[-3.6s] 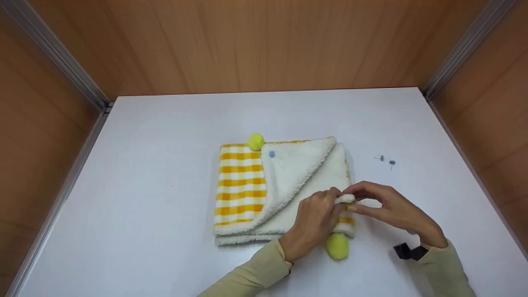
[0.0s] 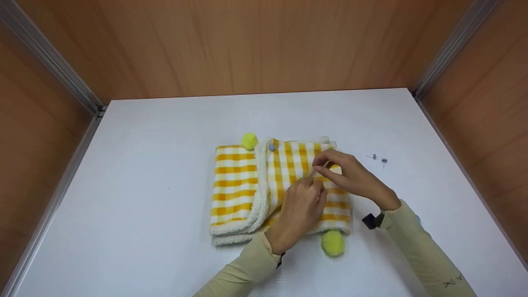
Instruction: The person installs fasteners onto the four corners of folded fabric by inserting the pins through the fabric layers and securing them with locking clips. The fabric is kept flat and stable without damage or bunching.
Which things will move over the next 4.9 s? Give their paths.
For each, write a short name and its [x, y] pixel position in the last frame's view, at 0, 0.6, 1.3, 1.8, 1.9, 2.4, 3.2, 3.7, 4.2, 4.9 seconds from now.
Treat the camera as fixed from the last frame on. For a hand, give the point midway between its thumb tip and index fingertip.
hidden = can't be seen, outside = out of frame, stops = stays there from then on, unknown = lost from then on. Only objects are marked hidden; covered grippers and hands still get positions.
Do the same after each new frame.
blue-headed pin: [384, 162] [385, 160] [386, 158] [381, 163] [381, 164] [379, 166] [365, 181] [345, 197] [338, 195] hidden
left hand: [319, 191] [340, 220] [336, 213] [332, 212] [333, 211] [333, 199] [323, 189] [321, 185] [326, 188] [334, 195]
right hand: [311, 171] [361, 164] [379, 158] [377, 163] [377, 163] [377, 165] [360, 185] [339, 201] [333, 199] [334, 199]

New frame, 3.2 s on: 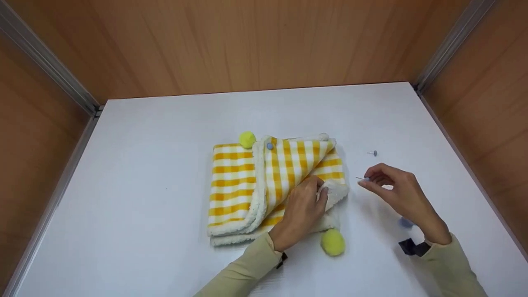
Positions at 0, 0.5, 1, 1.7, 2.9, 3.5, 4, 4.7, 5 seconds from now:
blue-headed pin: [365, 179] [344, 196] [337, 194] hidden hidden hidden hidden hidden hidden
round blue locking clip: [406, 222] [406, 222] [406, 222] [406, 222] [406, 222] [406, 222] [407, 220] [386, 187] [373, 180]
left hand: [322, 187] [320, 184] [325, 186] [334, 193] [326, 194] [330, 192] [330, 193] [332, 197] [335, 199]
right hand: [359, 183] [338, 200] [332, 198] [333, 198] [360, 201] [396, 215] [401, 223] [382, 190] [369, 183]

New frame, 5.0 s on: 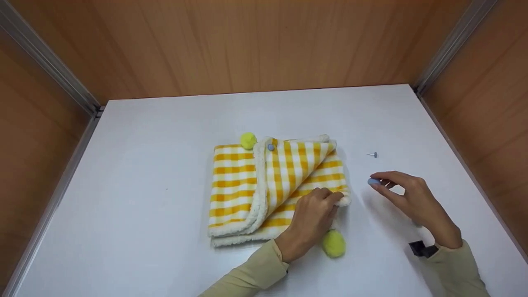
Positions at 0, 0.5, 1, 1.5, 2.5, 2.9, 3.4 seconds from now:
round blue locking clip: [374, 181] [345, 176] [334, 183] [334, 187] [335, 182] [330, 175] hidden
left hand: [335, 200] [337, 201] [337, 197] [333, 196] [332, 193] [327, 184] [312, 170]
right hand: [370, 185] [341, 179] [331, 185] [333, 189] [339, 188] [334, 183] [319, 165]

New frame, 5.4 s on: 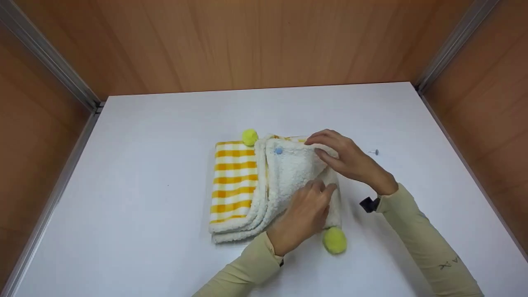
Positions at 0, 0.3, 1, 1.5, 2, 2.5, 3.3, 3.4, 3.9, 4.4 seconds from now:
blue-headed pin: [375, 152] [375, 152] [375, 152] [376, 151] [372, 153] [375, 157] [360, 179] [358, 183] [342, 194] [331, 191]
left hand: [325, 195] [333, 218] [329, 212] [327, 198] [328, 189] [325, 184] [320, 179] stops
right hand: [307, 149] [341, 149] [375, 146] [372, 154] [371, 154] [372, 159] [358, 183] [355, 187] [339, 197] [329, 195]

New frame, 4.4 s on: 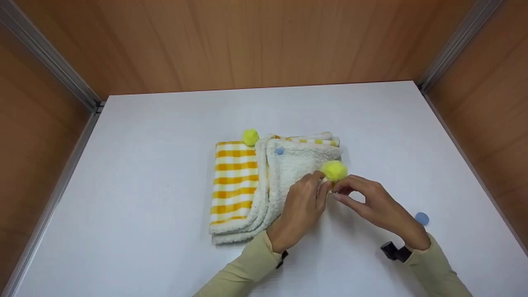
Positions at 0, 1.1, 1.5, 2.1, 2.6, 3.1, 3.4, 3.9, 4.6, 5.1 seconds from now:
round blue locking clip: [422, 219] [422, 219] [422, 219] hidden hidden [422, 217] [418, 213] [402, 191] [371, 170] [351, 167]
left hand: [325, 181] [328, 187] [329, 189] [330, 196] [330, 198] [327, 196] [326, 196] [327, 199] stops
right hand: [330, 196] [330, 190] [333, 193] [368, 199] [410, 209] [414, 218] [411, 212] [397, 192] [367, 173] [346, 169]

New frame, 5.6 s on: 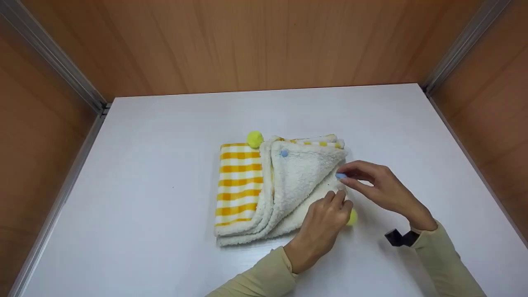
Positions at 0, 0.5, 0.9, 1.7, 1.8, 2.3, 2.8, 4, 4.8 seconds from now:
left hand: [336, 206] [338, 207] [338, 207] [341, 202] [342, 203] [342, 202] [340, 199] [348, 223] [342, 213]
right hand: [337, 179] [336, 186] [338, 186] [337, 186] [337, 186] [337, 183] [336, 189] [343, 213] [343, 200]

